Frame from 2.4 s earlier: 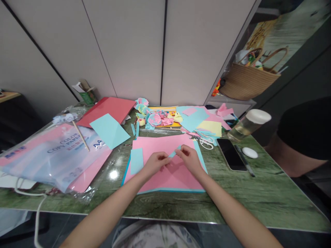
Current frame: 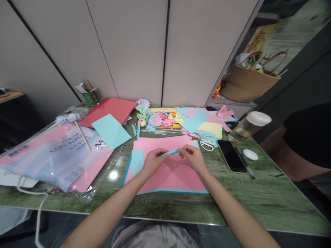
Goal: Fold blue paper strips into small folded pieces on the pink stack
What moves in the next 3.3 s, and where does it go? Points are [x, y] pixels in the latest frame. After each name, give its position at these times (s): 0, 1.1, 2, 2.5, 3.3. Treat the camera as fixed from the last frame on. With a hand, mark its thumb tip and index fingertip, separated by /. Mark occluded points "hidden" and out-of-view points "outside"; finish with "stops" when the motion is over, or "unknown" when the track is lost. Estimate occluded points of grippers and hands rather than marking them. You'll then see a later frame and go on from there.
left hand: [170, 155]/[170, 154] [165, 153]/[169, 152] [166, 154]/[170, 149] [170, 158]/[172, 161] [169, 157]/[169, 163]
right hand: [180, 149]/[180, 154] [181, 154]/[179, 154] [182, 148]/[180, 144] [177, 152]/[176, 146] [177, 151]/[176, 154]

